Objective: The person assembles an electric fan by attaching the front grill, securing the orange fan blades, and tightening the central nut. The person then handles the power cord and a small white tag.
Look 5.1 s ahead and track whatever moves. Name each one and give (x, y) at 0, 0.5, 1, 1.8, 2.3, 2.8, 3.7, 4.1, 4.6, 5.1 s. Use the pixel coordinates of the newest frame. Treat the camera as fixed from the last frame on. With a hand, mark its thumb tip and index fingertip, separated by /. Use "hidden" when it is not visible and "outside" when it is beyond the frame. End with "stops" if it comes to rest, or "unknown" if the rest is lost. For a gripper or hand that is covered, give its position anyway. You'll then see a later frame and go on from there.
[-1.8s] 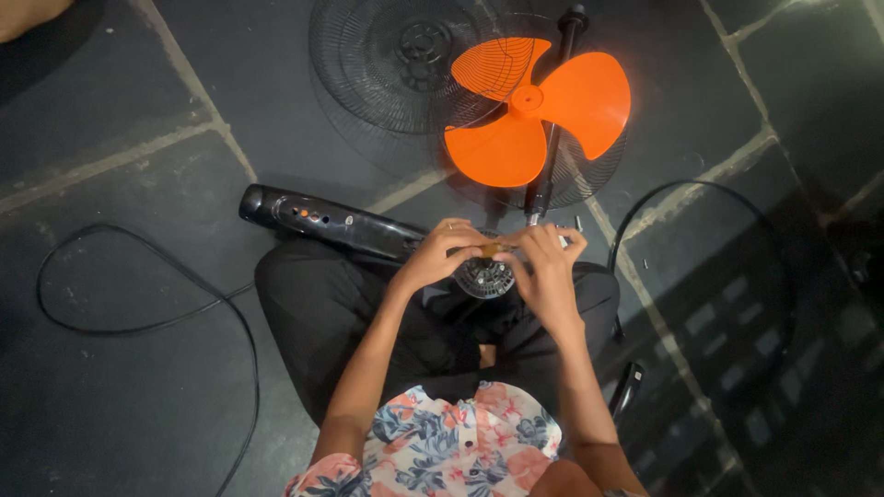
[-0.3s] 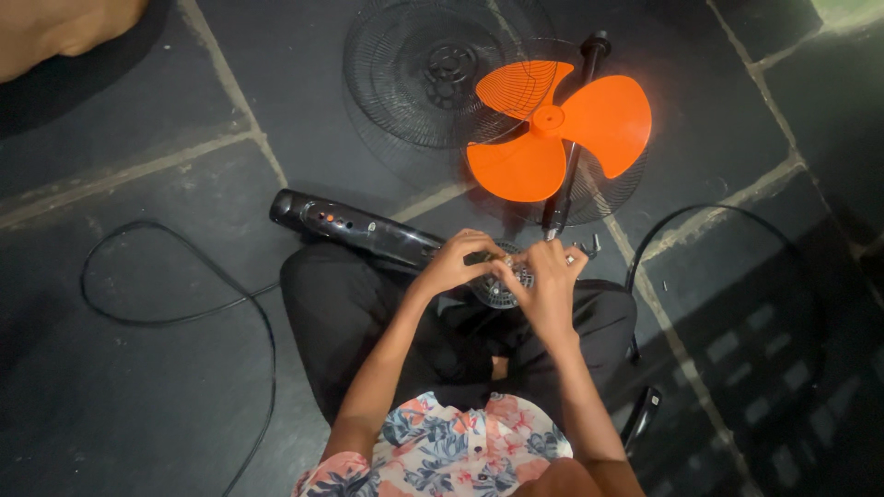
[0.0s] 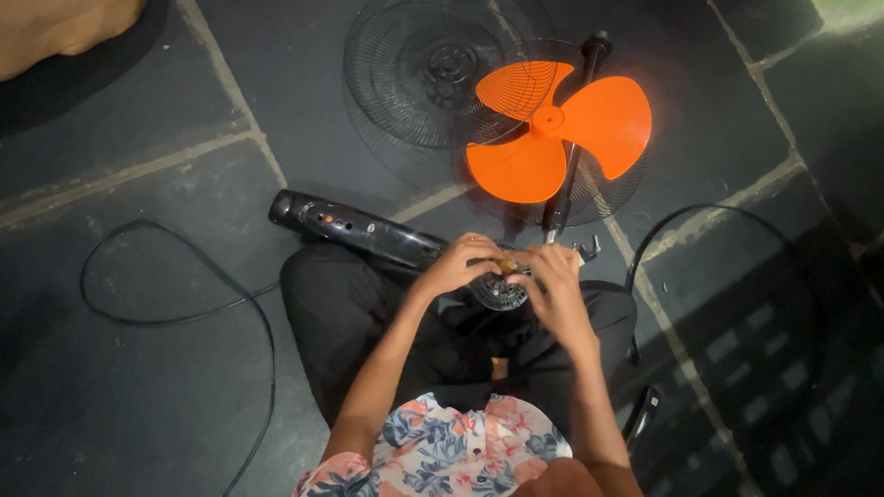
yellow-handled screwdriver: (507, 264) (521, 266) (522, 261) (513, 262) (518, 265) (510, 268) (510, 266) (504, 268) (558, 270) (652, 281)
left hand: (499, 272)/(504, 260) (485, 247)/(496, 242) (504, 271)/(506, 257) (495, 271)/(505, 258) (500, 275)/(508, 258) (501, 278)/(499, 262) (499, 275)/(498, 262) (492, 273)/(498, 260) (483, 268)/(487, 240) (483, 297)/(485, 271)
right hand: (512, 279)/(511, 261) (502, 276)/(525, 272) (502, 260)/(530, 267) (526, 271)/(518, 257) (505, 268)/(524, 270) (523, 280)/(511, 261) (526, 281)/(509, 261) (518, 280)/(510, 267) (583, 270)/(580, 265) (672, 270)/(660, 262)

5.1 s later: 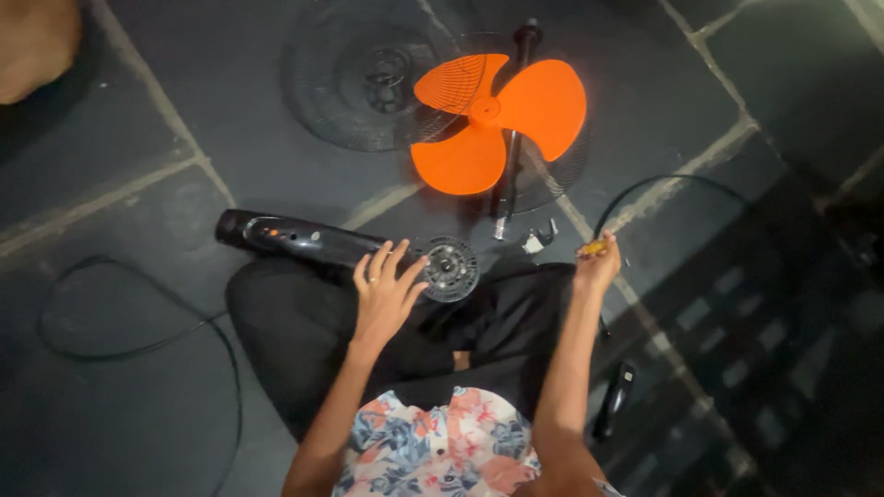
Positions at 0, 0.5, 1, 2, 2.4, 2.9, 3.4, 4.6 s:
yellow-handled screwdriver: (594, 247) (589, 223) (583, 218) (564, 217) (564, 227) stops
black wire grill with open hub: (385, 79) (385, 79) (385, 79) (385, 79) (385, 79) (381, 73) (384, 67) (429, 209)
left hand: (425, 285)/(423, 259) (421, 287)/(403, 251) (418, 285)/(401, 252) (438, 300)/(394, 246) (443, 303)/(395, 245) (445, 290)/(397, 243) (444, 283)/(395, 242) (250, 300)/(278, 249)
right hand: (617, 235)/(606, 229) (603, 225)/(612, 235) (590, 215)/(598, 217) (581, 200)/(591, 205) (519, 155)/(521, 156) (457, 114)/(464, 122) (432, 120)/(430, 125) (538, 315)/(526, 294)

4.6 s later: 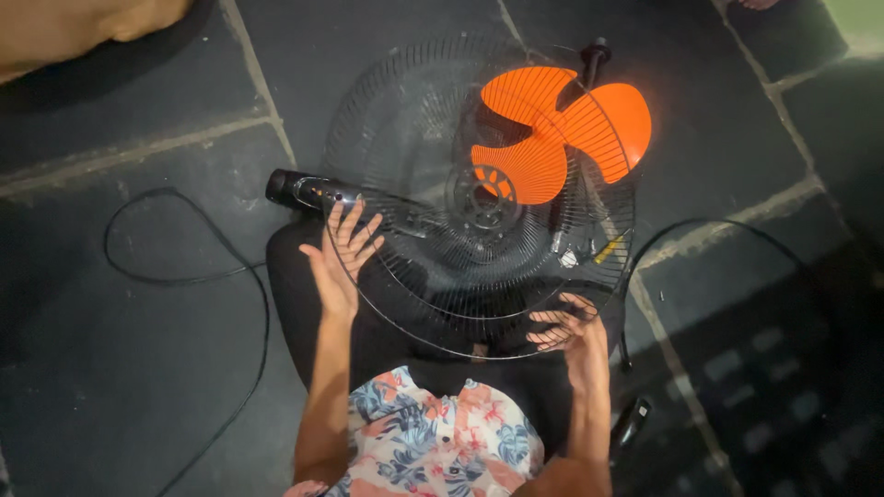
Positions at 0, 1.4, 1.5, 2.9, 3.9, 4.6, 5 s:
black wire grill with open hub: (483, 202) (482, 239) (482, 239) (485, 249) (484, 242) (478, 237) (475, 242)
left hand: (313, 241)/(345, 204) (364, 277)/(361, 244) (365, 275)/(362, 244) (380, 301)/(370, 267) (376, 291)/(370, 259) (360, 257)/(365, 238) (354, 249)/(335, 222)
right hand: (575, 318)/(565, 297) (567, 340)/(559, 324) (570, 342)/(560, 325) (607, 252)/(610, 236) (604, 250)/(607, 236) (598, 264)/(607, 249) (610, 274)/(601, 267)

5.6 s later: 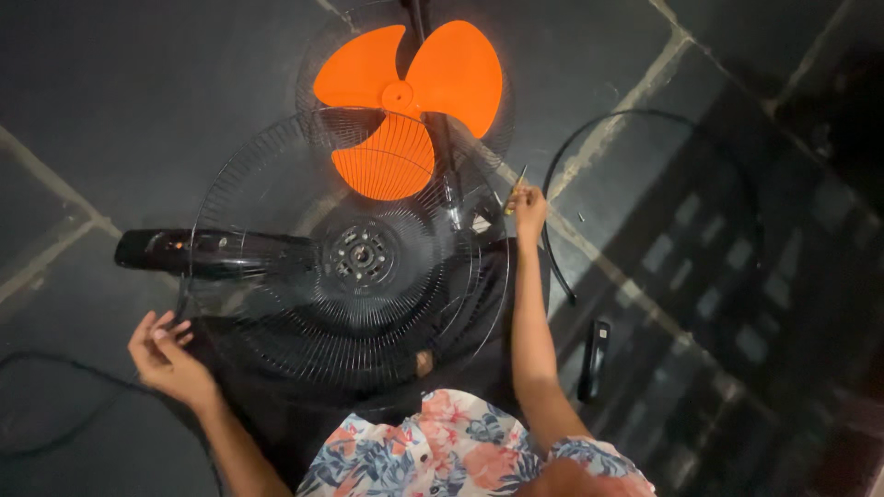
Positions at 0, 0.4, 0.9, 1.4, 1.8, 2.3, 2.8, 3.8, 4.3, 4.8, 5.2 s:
black wire grill with open hub: (359, 255) (355, 259) (349, 254) (347, 251) (350, 255) (354, 259) (351, 263) (290, 276) stops
orange three-blade propeller: (399, 97) (399, 97) (399, 97) (400, 71) (365, 38) (311, 53) stops
black plastic locking nut: hidden hidden hidden hidden hidden hidden (477, 135) (405, 270) (398, 288) (355, 298) (353, 269)
left hand: (156, 328)/(149, 314) (154, 329)/(152, 316) (150, 319)/(152, 306) (162, 309)/(167, 298) (164, 306)/(168, 295) (162, 308)/(166, 297) (158, 311)/(163, 299) (272, 322)/(274, 310) (346, 322)/(343, 302) (345, 309)/(336, 282) (299, 309)/(290, 282)
right hand: (517, 187)/(516, 184) (510, 188)/(510, 188) (440, 164)/(456, 162) (446, 122)/(442, 129) (417, 83)/(419, 87) (476, 111)/(478, 104) (463, 141)/(485, 116) (420, 286)/(409, 245) (415, 301)/(404, 253) (353, 321)/(354, 272) (356, 296)/(357, 236)

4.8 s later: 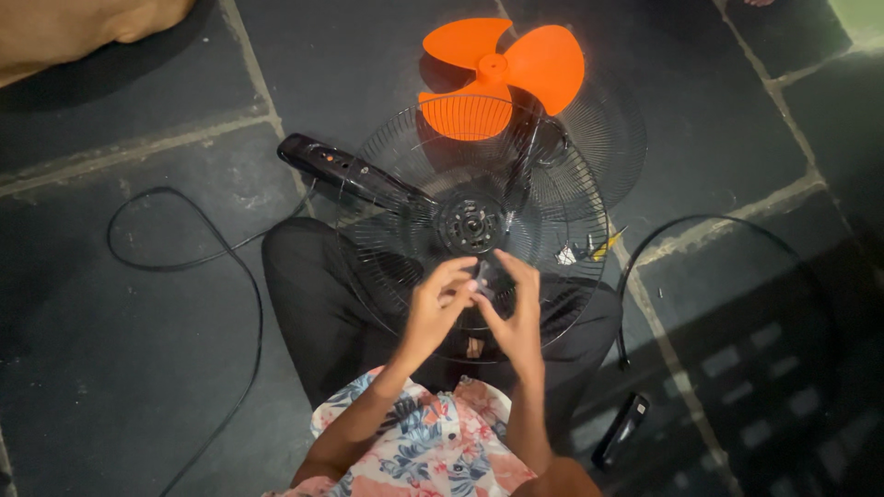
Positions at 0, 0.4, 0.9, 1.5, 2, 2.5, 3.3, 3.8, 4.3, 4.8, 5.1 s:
black wire grill with open hub: (470, 226) (470, 226) (487, 235) (488, 236) (493, 237) (491, 236) (490, 237) (491, 235) (488, 232) stops
black plastic locking nut: (486, 279) (494, 255) (506, 230) (498, 240) stops
left hand: (470, 285)/(471, 259) (434, 267)/(435, 243) (325, 191)/(319, 179) (331, 199)/(328, 188) (335, 201)/(332, 189) stops
right hand: (476, 297)/(504, 256) (483, 278)/(513, 229) (504, 248)/(529, 191) (499, 264)/(508, 205) (505, 265)/(506, 205) (499, 263)/(507, 200) (490, 267)/(503, 222) (496, 264)/(496, 223) (486, 260)/(504, 225) (497, 263)/(509, 239) (489, 260)/(514, 248)

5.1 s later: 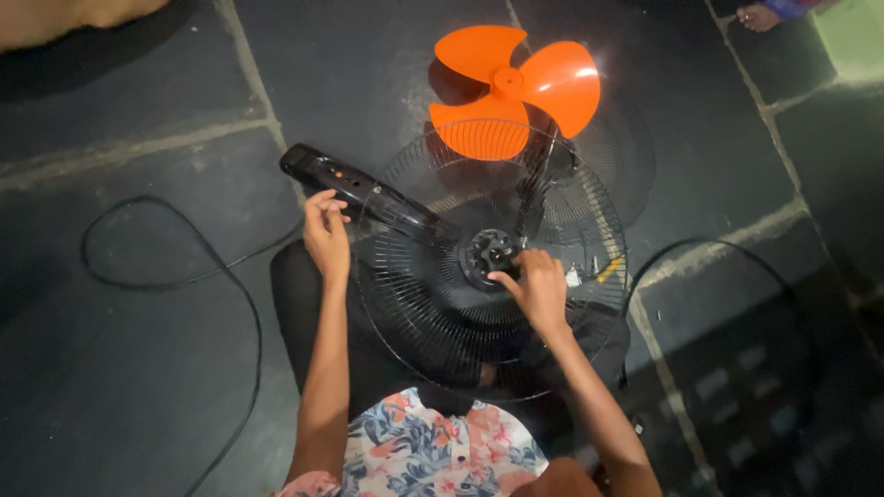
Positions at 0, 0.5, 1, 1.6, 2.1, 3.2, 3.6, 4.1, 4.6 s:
left hand: (332, 205)/(332, 194) (332, 201)/(332, 189) (329, 202)/(329, 192) (332, 203)/(331, 191) (331, 199)/(331, 188) (332, 203)/(332, 192) (332, 203)/(332, 192) (334, 205)/(334, 193) (358, 209)/(368, 189)
right hand: (492, 278)/(519, 266) (504, 266)/(511, 242) (508, 260)/(519, 240) (501, 281)/(521, 235) (498, 272)/(495, 230) (489, 287)/(497, 268) (492, 267)/(507, 209) (498, 266)/(524, 220) (496, 278)/(514, 225)

